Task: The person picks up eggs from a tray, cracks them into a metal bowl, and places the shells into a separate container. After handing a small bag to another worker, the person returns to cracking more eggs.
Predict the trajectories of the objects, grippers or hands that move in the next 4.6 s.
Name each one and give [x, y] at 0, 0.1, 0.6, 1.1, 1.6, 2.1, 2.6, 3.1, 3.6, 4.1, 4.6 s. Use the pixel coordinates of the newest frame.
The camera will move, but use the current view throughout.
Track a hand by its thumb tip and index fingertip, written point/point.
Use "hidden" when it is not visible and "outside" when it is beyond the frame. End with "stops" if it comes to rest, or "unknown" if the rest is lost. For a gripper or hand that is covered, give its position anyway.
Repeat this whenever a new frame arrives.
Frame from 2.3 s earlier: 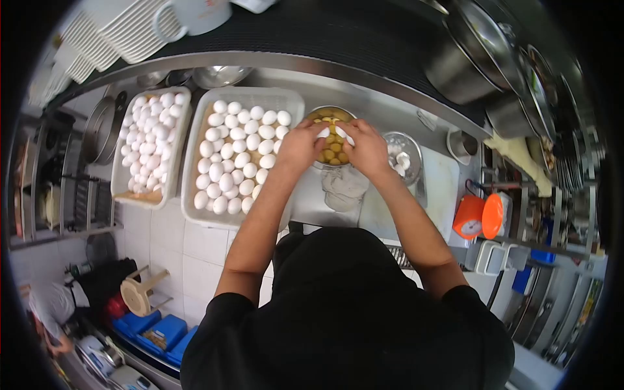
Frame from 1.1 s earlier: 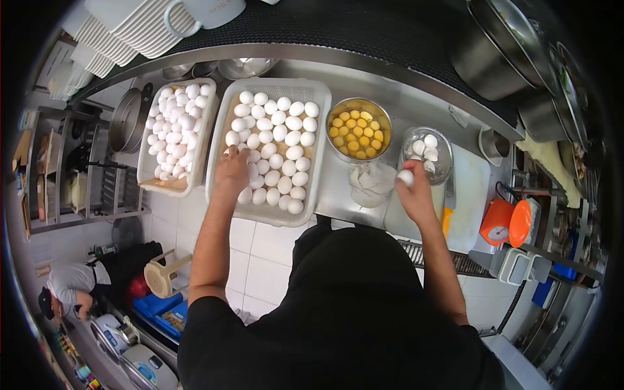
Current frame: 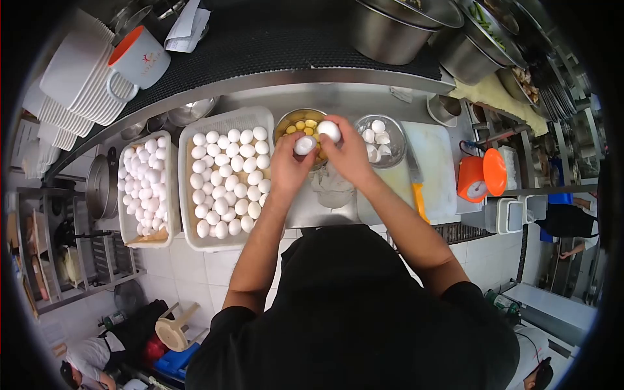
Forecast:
white egg: [329, 131] [331, 139] [333, 142] [332, 140] [353, 140] [404, 153] [395, 167] [372, 172] [378, 172] [371, 172] [353, 161]
white egg: [304, 145] [305, 145] [314, 142] [314, 137] [327, 135] [385, 144] hidden hidden hidden hidden hidden
left hand: [313, 151]/[303, 136] [314, 151]/[304, 134] [311, 149]/[308, 134] [309, 146]/[309, 132] [320, 141]/[322, 128] [379, 158]/[383, 138] [227, 171]/[218, 159] [236, 173]/[219, 158] [234, 185]/[223, 179] [227, 214]/[219, 198] [278, 165]/[278, 157]
right hand: [322, 136]/[328, 119] [323, 136]/[323, 127] [318, 146]/[320, 135] [324, 146]/[322, 130] [352, 142]/[347, 125] [396, 152]/[402, 132] [385, 164]/[394, 149] [362, 172]/[371, 155] [368, 172]/[376, 156] [361, 171]/[369, 156] [348, 164]/[349, 153]

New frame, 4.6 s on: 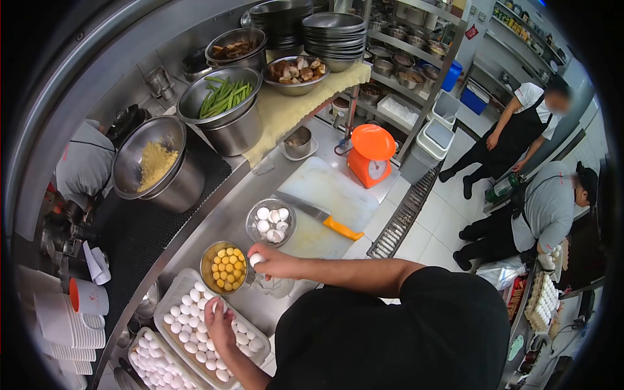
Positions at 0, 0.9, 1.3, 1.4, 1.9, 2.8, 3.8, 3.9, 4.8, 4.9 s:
white egg: [256, 260] [217, 281] [223, 283] [224, 279] [234, 283] [232, 290] [222, 273] stops
white egg: [218, 306] [225, 301] [228, 298] [228, 297] [229, 300] [225, 305] [215, 288] stops
left hand: [219, 303]/[216, 297] [237, 289]/[225, 285] [236, 291]/[225, 285] [237, 292]/[224, 287] [240, 291]/[224, 281] [236, 295]/[227, 288] [221, 278]/[216, 271] stops
right hand: [254, 267]/[250, 257] [224, 292]/[207, 273] [229, 294]/[215, 277] [228, 291]/[214, 274] [234, 289]/[228, 279] [235, 294]/[225, 288] [225, 277]/[218, 272] [225, 277]/[219, 272] [226, 275]/[213, 267] [226, 274]/[214, 265]

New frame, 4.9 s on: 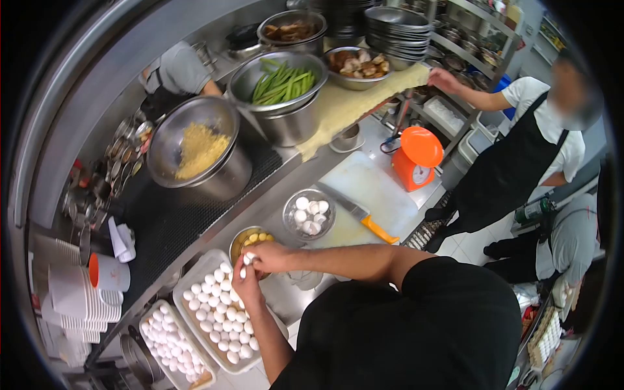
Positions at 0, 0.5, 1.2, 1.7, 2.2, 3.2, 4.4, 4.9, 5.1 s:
white egg: [250, 258] [247, 259] [263, 250] [298, 223] hidden hidden hidden hidden hidden
white egg: [243, 273] [246, 272] [261, 263] [285, 241] [219, 349] hidden [226, 316] [250, 261] [251, 260]
white egg: hidden hidden hidden hidden hidden hidden [239, 289] [243, 257] [245, 249]
left hand: [250, 264]/[244, 255] [252, 265]/[241, 255] [267, 257]/[257, 245] [291, 237]/[281, 228] [223, 344]/[211, 344] [236, 350]/[224, 349] [232, 312]/[220, 310] [260, 259]/[246, 250] [261, 262]/[248, 253]
right hand: [256, 261]/[245, 251] [259, 259]/[244, 253] [293, 233]/[283, 218] [316, 219]/[305, 198] [259, 303]/[243, 296] [253, 318]/[239, 311] [244, 294]/[234, 282] [252, 261]/[239, 246] [252, 257]/[241, 241]

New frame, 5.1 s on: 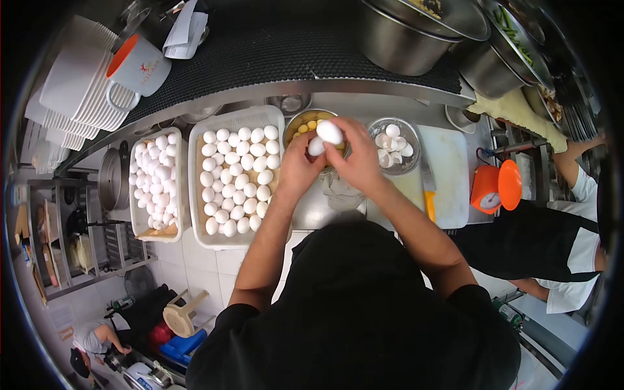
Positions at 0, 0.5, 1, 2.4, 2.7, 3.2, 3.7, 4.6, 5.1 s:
white egg: [316, 146] [308, 149] [305, 147] [297, 145] [299, 146] [376, 147] [233, 181] [228, 215] [238, 204]
white egg: [330, 133] [322, 141] [323, 141] [316, 137] [316, 133] [395, 139] hidden hidden hidden
left hand: [325, 154]/[318, 137] [317, 154]/[309, 137] [322, 152]/[321, 130] [309, 147]/[306, 131] [306, 147]/[305, 129] [386, 154]/[387, 130] [241, 178]/[235, 170] [235, 213]/[219, 205] [247, 203]/[234, 196]
right hand: [329, 146]/[333, 122] [321, 151]/[324, 130] [328, 139]/[320, 135] [328, 145]/[318, 129] [331, 138]/[319, 121] [403, 144]/[408, 125] [310, 187]/[305, 176] [270, 207]/[266, 202] [255, 196]/[247, 176]

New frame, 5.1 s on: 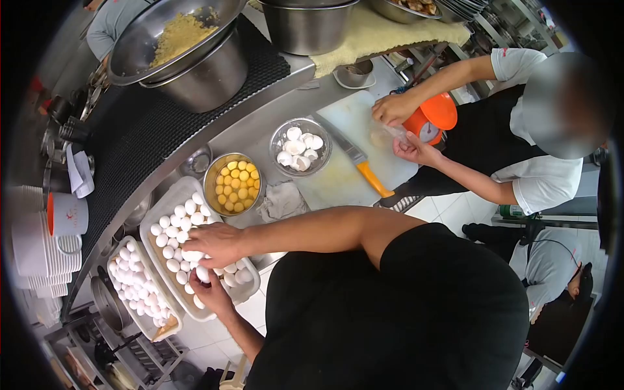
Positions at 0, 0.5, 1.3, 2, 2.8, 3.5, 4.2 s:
white egg: [203, 274] [204, 262] [207, 239] [222, 194] [219, 186] [287, 154] hidden
white egg: [193, 253] [187, 238] [220, 217] [237, 186] [237, 177] [300, 136] [249, 216]
left hand: [209, 269]/[197, 269] [215, 245]/[203, 240] [217, 240]/[200, 228] [226, 202]/[217, 191] [225, 195]/[214, 182] [285, 170]/[275, 151] [182, 277]/[179, 277]
right hand: [205, 263]/[190, 250] [198, 250]/[182, 233] [211, 229]/[213, 220] [225, 198]/[223, 185] [226, 188]/[222, 176] [293, 141]/[279, 122] [248, 226]/[244, 214]

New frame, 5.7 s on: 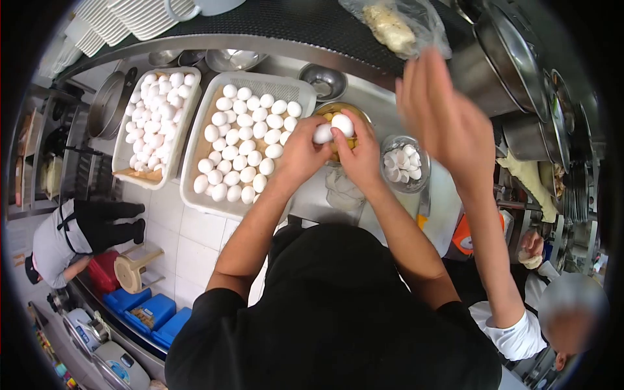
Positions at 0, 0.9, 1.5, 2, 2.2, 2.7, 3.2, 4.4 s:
white egg: [342, 126] [343, 132] [344, 125] [390, 141] [413, 162] hidden hidden hidden
white egg: [323, 134] [326, 136] [327, 130] [369, 144] [397, 166] [349, 190] [312, 178] [220, 159]
small clear plastic bag with pale food: [394, 27] [394, 27] [394, 27] [394, 27] [394, 27] [394, 27] [394, 27] [274, 74]
left hand: [327, 144]/[325, 124] [344, 140]/[342, 123] [338, 132]/[337, 115] [381, 147]/[383, 133] [406, 174]/[412, 153] [356, 200]/[354, 186] [324, 182]/[320, 165] [243, 162]/[243, 126]
right hand: [333, 135]/[342, 116] [343, 137]/[341, 125] [356, 136]/[349, 116] [402, 149]/[398, 132] [423, 165]/[423, 148] [390, 176]/[392, 160] [396, 56]/[405, 2] [278, 92]/[254, 52]

